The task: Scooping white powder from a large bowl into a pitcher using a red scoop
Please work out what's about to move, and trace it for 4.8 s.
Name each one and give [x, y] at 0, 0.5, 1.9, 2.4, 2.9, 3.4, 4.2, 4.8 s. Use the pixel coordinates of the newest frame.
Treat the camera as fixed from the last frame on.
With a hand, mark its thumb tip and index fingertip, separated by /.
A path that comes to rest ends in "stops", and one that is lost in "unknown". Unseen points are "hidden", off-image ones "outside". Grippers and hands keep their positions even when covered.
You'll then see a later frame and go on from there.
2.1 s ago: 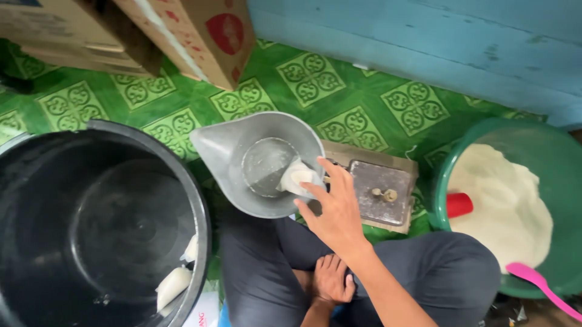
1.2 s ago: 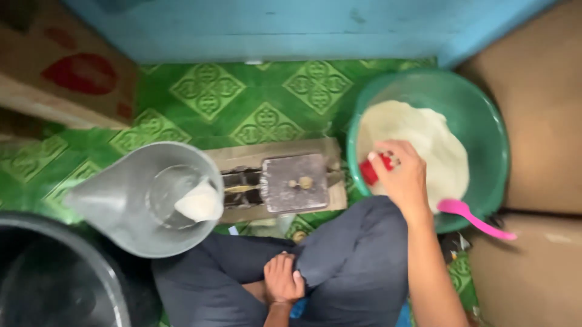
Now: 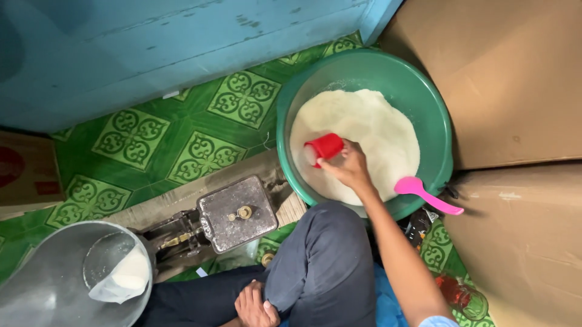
red plastic scoop: [324, 149] [354, 158] [48, 323] outside outside [101, 282] [343, 147] [320, 162]
left hand: [269, 299]/[264, 283] [269, 303]/[261, 284] [257, 310]/[253, 297] [257, 310]/[254, 297] [258, 311]/[253, 297] [258, 311]/[252, 299] [269, 302]/[262, 285] [272, 298]/[265, 282]
right hand: [321, 163]/[338, 139] [357, 170]/[371, 149] [100, 326]/[59, 289] [100, 326]/[52, 295] [100, 325]/[45, 301] [124, 299]/[128, 242] [336, 167]/[360, 135] [316, 176]/[331, 152]

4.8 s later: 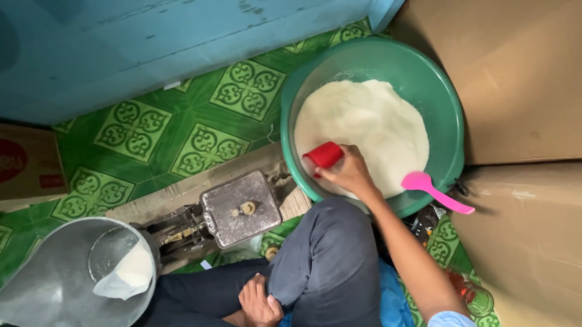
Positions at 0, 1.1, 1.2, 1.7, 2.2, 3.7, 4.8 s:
red plastic scoop: [323, 157] [218, 217] [171, 247] [67, 310] [61, 311] [347, 147] [354, 157]
left hand: [273, 294]/[267, 277] [270, 300]/[262, 284] [268, 302]/[261, 287] [260, 307]/[255, 295] [260, 306]/[255, 294] [271, 298]/[264, 280] [272, 300]/[264, 280]
right hand: [318, 172]/[334, 147] [231, 247]/[240, 193] [184, 279]/[189, 217] [104, 326]/[55, 294] [100, 322]/[42, 299] [339, 165]/[365, 138] [358, 175]/[373, 148]

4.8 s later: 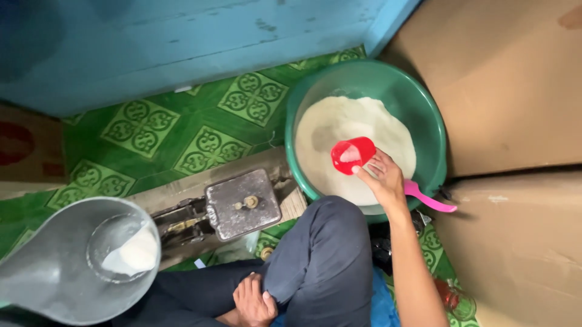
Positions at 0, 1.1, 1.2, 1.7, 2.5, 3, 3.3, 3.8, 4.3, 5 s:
red plastic scoop: [353, 154] [87, 266] [82, 269] [76, 270] [154, 228] [350, 140] [339, 158] [338, 159] [350, 153] [135, 240]
left hand: [269, 292]/[261, 274] [261, 297]/[255, 283] [260, 297]/[255, 286] [259, 297]/[254, 285] [259, 298]/[253, 284] [268, 292]/[261, 276] [269, 290]/[262, 274] [269, 286]/[263, 274] [270, 291]/[263, 275] [264, 295]/[258, 282]
right hand: [356, 169]/[369, 148] [116, 288]/[84, 241] [113, 288]/[77, 245] [111, 288]/[68, 249] [164, 250]/[168, 201] [347, 155]/[371, 132] [334, 175]/[351, 145] [334, 171]/[347, 152] [353, 168]/[368, 147] [149, 276]/[150, 209]

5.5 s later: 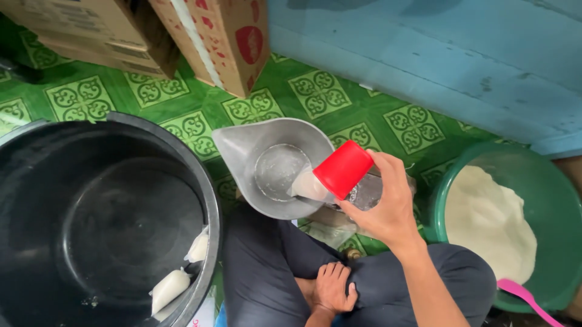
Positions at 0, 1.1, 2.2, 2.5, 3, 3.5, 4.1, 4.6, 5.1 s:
red plastic scoop: [344, 169] [352, 169] [520, 234] [556, 248] [495, 234] [359, 184] [336, 174] [327, 177] [343, 174]
left hand: [355, 284]/[350, 272] [353, 286]/[348, 274] [354, 285]/[350, 272] [354, 276]/[352, 273] [354, 278]/[360, 278] [311, 223]/[300, 195] [309, 199]/[304, 173] [308, 196]/[301, 173] [305, 198]/[299, 176]
right hand: [340, 198]/[369, 153] [355, 190]/[375, 156] [498, 245]/[547, 236] [527, 252]/outside [501, 256]/[519, 235] [348, 216]/[386, 170] [331, 205]/[360, 160] [322, 206]/[350, 166] [334, 198]/[365, 165]

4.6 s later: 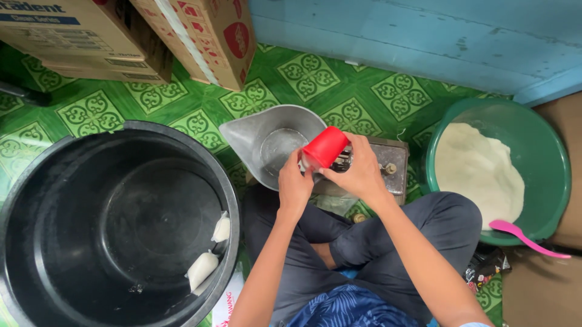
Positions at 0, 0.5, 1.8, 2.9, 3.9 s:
red plastic scoop: [325, 148] [337, 143] [372, 145] [381, 150] [384, 150]
small clear plastic bag of white powder: [308, 163] [312, 161] [321, 158] stops
left hand: [311, 167]/[301, 148] [308, 169]/[300, 151] [319, 163]/[314, 142] [331, 182]/[325, 163] [310, 193]/[306, 181]
right hand: [324, 173]/[343, 135] [332, 165]/[356, 134] [369, 164]/[394, 139] [378, 167]/[402, 143] [387, 166]/[403, 142]

